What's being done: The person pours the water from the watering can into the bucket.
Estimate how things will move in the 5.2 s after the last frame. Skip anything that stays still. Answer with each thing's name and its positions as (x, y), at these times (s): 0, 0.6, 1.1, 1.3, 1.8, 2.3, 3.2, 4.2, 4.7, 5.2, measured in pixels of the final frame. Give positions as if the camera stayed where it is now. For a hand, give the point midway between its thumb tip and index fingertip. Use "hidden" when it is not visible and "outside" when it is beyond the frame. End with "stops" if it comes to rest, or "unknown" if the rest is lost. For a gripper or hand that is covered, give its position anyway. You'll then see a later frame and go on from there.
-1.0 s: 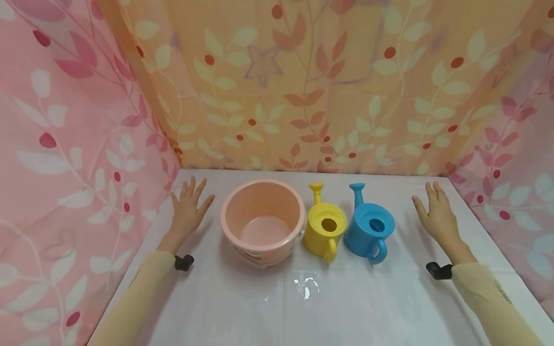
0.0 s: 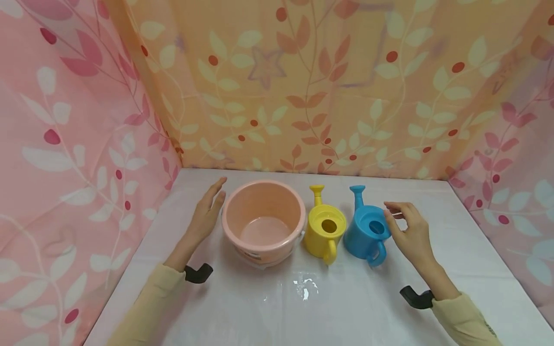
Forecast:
yellow watering can: (325, 230) (325, 230) (325, 230) (325, 230) (325, 228) (325, 229) (328, 231) (339, 223) stops
left hand: (223, 185) (239, 187) stops
right hand: (386, 209) (358, 229) (343, 243) (337, 248) (324, 252) (324, 251) (340, 250) (357, 244) (360, 243) (365, 244)

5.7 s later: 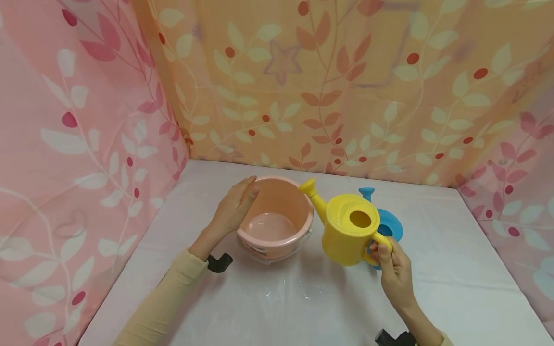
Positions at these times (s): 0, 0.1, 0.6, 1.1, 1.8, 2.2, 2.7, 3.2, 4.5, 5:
right hand: (376, 247) (375, 248) (373, 245) (372, 239) (373, 234) (373, 230) (373, 225) (373, 222) (372, 217) (370, 215)

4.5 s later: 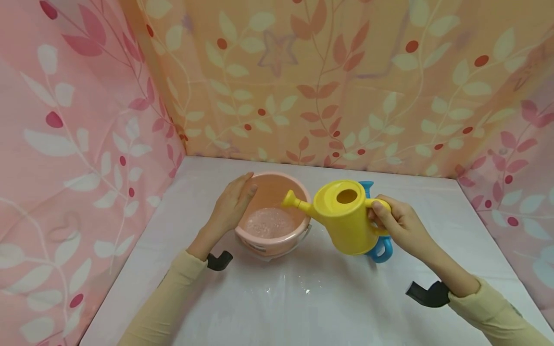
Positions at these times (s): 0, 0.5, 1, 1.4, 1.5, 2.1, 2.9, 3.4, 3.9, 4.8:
right hand: (372, 213) (370, 212) (366, 209) (363, 207) stops

